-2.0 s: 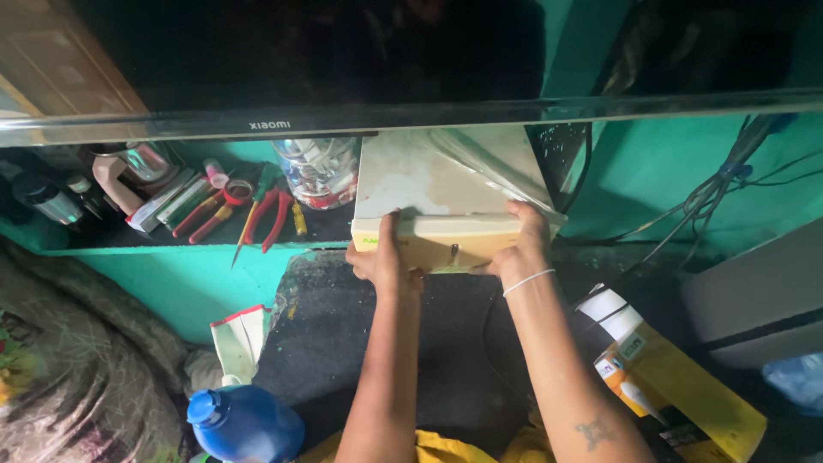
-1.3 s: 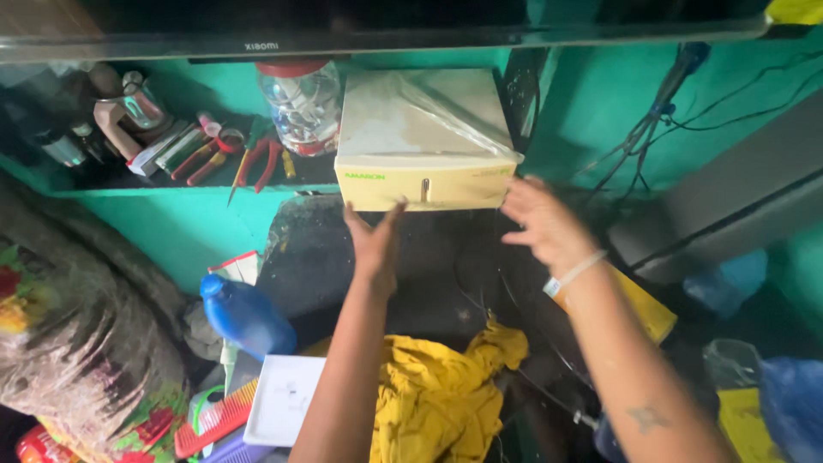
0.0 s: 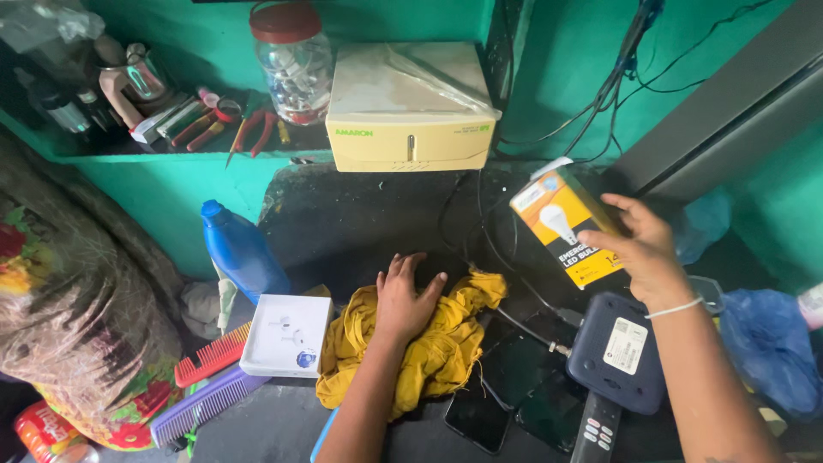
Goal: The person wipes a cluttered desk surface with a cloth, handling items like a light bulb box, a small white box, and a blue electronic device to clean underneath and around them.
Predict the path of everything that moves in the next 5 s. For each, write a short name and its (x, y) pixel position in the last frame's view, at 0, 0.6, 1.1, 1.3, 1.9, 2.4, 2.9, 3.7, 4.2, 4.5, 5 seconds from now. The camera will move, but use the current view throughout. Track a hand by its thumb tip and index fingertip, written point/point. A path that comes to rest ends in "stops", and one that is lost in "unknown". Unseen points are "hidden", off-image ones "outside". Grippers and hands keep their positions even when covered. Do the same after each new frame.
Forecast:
yellow LED bulb box: (568, 228) (494, 259) (582, 334) (527, 260) (416, 227) (409, 225) (406, 227) (370, 216) (414, 234) (418, 240) (424, 249)
yellow cloth: (411, 345) (411, 345) (411, 345) (411, 345) (411, 345) (411, 345) (411, 345) (417, 345) (497, 190) (402, 233) (419, 225)
left hand: (443, 275)/(421, 253) (426, 260)/(415, 246) (402, 206)/(389, 199) (430, 233)/(413, 205) (435, 247)/(379, 199) (428, 257)/(371, 214) (427, 258)/(372, 214) (394, 237)/(337, 215) (426, 257)/(376, 219) (398, 252)/(390, 223) (436, 255)/(400, 215)
right hand: (584, 234)/(598, 195) (520, 266)/(510, 231) (627, 344)/(589, 264) (569, 281)/(550, 219) (448, 239)/(454, 181) (428, 211)/(419, 192) (411, 242)/(406, 207) (419, 370)/(412, 331) (501, 202)/(500, 179) (353, 285)/(348, 236) (398, 179)/(420, 180)

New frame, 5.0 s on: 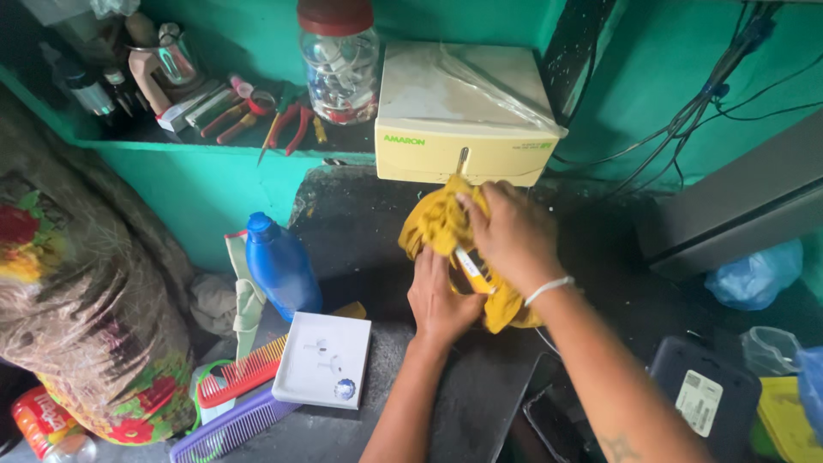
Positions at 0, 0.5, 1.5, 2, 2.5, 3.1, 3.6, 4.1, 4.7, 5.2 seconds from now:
yellow LED bulb box: (471, 270) (457, 257) (467, 268) (405, 259) (414, 251) (419, 282) (454, 294) (446, 286) (443, 298) (457, 292)
yellow cloth: (457, 238) (507, 260) (494, 261) (480, 257) (486, 276) (485, 298) (497, 258) (512, 305) (476, 273) (498, 261)
left hand: (489, 281)/(453, 235) (487, 291)/(444, 235) (494, 289)/(447, 254) (407, 257)/(408, 248) (415, 256)/(411, 250) (383, 261)/(390, 254) (398, 253)/(438, 236) (393, 252)/(430, 236) (397, 247)/(410, 233) (404, 248)/(425, 234)
right hand: (461, 198)/(481, 200) (501, 223)/(523, 189) (487, 223)/(502, 210) (449, 291)/(446, 255) (461, 292)/(457, 259) (482, 291)/(484, 254) (508, 233)/(504, 214) (500, 295)/(487, 284) (449, 273)/(465, 239) (479, 233)/(499, 192)

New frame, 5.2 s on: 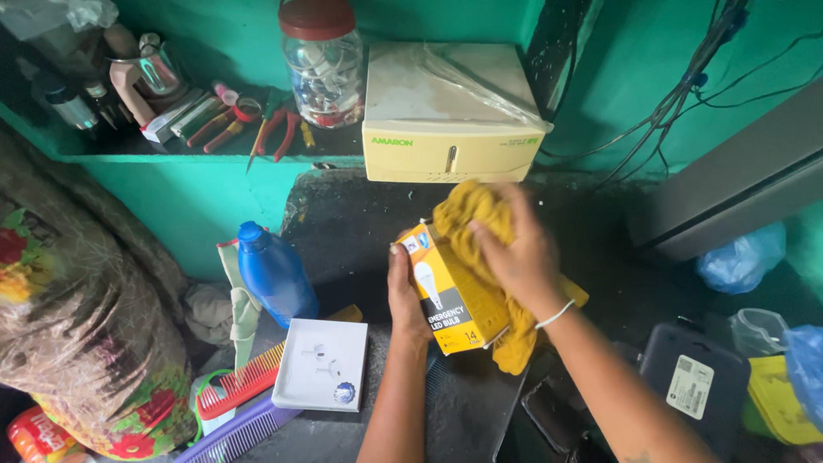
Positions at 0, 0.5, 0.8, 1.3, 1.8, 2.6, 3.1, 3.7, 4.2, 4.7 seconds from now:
yellow LED bulb box: (450, 289) (450, 291) (433, 286) (454, 296) (449, 290) (428, 277) (402, 235) (420, 256) (391, 233) (423, 251)
yellow cloth: (489, 257) (498, 281) (497, 304) (483, 276) (502, 301) (548, 260) (498, 290) (495, 295) (485, 280) (532, 279)
left hand: (396, 247)/(416, 232) (400, 247)/(423, 235) (381, 248)/(413, 234) (408, 250)/(426, 238) (398, 247)/(428, 235) (370, 253)/(381, 242) (405, 246)/(381, 235) (396, 245)/(377, 237) (390, 251)/(379, 241) (377, 245)/(369, 239)
right hand: (470, 230)/(488, 188) (476, 254)/(473, 221) (500, 319)/(479, 282) (468, 237)/(469, 207) (479, 274)/(480, 242) (572, 217)/(558, 208) (450, 266)/(433, 222) (497, 308)/(461, 274) (431, 244)/(417, 210) (548, 256)/(532, 217)

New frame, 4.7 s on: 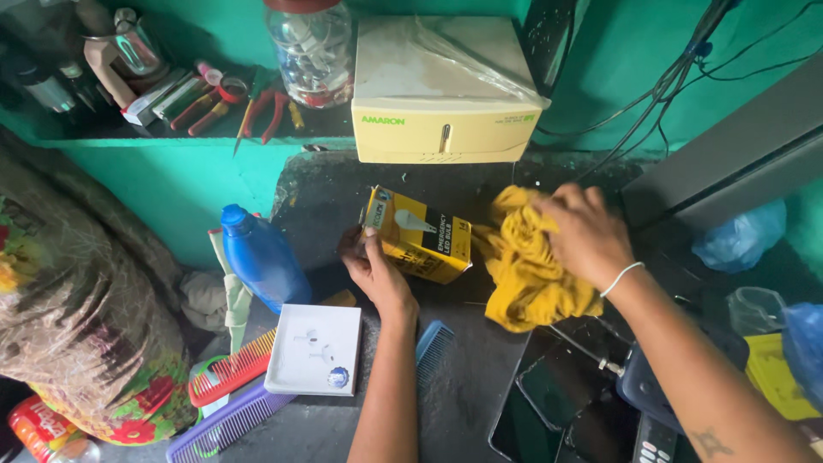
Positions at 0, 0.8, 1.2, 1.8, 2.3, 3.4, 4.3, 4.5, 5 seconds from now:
yellow LED bulb box: (418, 237) (446, 248) (453, 251) (443, 25) (417, 11) (449, 13) stops
small white earbuds box: (314, 349) (314, 349) (314, 349) (314, 349) (314, 349) (314, 349) (378, 329) (455, 303) (457, 304)
left hand: (371, 232)/(362, 226) (418, 230)/(432, 221) (429, 233)/(431, 216) (447, 237)/(432, 223) (447, 238)/(435, 228) (477, 285)/(455, 251) (413, 388)/(329, 333) (481, 356)/(422, 290) (489, 357)/(422, 278)
right hand: (546, 239)/(529, 200) (467, 258)/(491, 170) (450, 299)/(497, 200) (473, 73)/(480, 14) (437, 41)/outside (679, 355)/(682, 297) (545, 285)/(574, 236) (565, 263)/(571, 240) (465, 283)/(464, 260)

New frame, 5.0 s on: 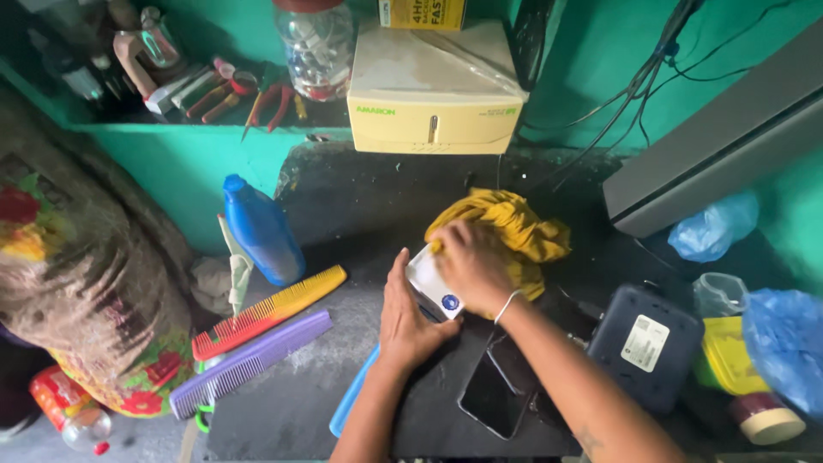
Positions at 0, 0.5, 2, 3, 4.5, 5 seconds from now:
yellow cloth: (504, 238) (486, 253) (500, 267) (462, 301) (455, 306) (472, 293)
small white earbuds box: (435, 283) hidden (408, 250) (393, 257) (380, 299) (381, 281)
left hand: (457, 326)/(399, 253) (450, 307)/(394, 252) (397, 278)/(393, 256) (356, 276)/(397, 252) (362, 284)/(390, 265) (327, 282)/(368, 256)
right hand: (437, 259)/(437, 238) (417, 305)/(413, 281) (440, 258)/(439, 229) (448, 228)/(442, 213) (387, 271)/(392, 228) (442, 264)/(449, 229)

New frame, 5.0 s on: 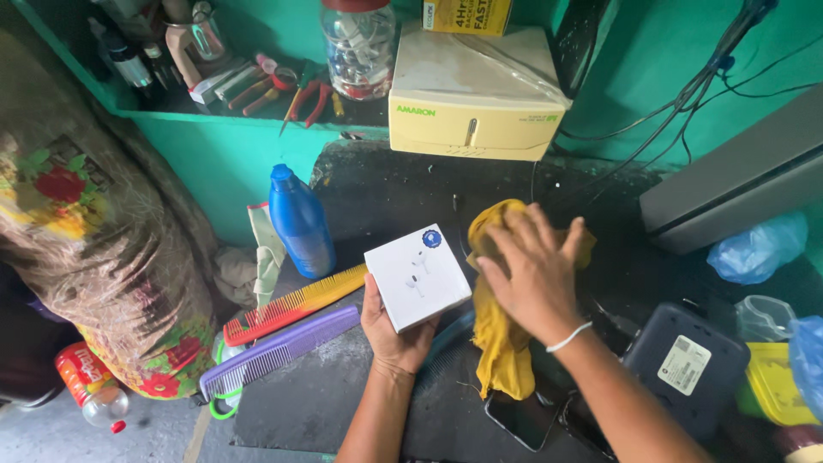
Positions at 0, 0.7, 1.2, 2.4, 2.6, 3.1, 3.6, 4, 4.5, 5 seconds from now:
yellow cloth: (508, 296) (499, 297) (499, 297) (499, 297) (499, 297) (499, 297) (518, 291) (497, 277) (466, 296) (457, 299)
small white earbuds box: (417, 277) (449, 288) (506, 161) (487, 53) stops
dark blue set-top box: (684, 367) (684, 367) (684, 367) (684, 367) (684, 367) (684, 367) (686, 365) (678, 333) outside (511, 261)
left hand: (365, 273)/(406, 251) (402, 268)/(437, 262) (432, 233)/(437, 231) (450, 238)/(453, 233) (451, 242)/(456, 235) (436, 233)/(441, 237) (536, 293)/(521, 246) (532, 284)/(542, 252) (444, 256)/(438, 226) (511, 355)/(493, 277)
right hand: (482, 264)/(491, 229) (506, 237)/(478, 237) (557, 168)/(543, 167) (472, 98)/(508, 49) (515, 117)/(544, 64) (734, 355)/(750, 335) (707, 392)/(768, 368) (707, 340)/(706, 318) outside (523, 302)/(557, 256)

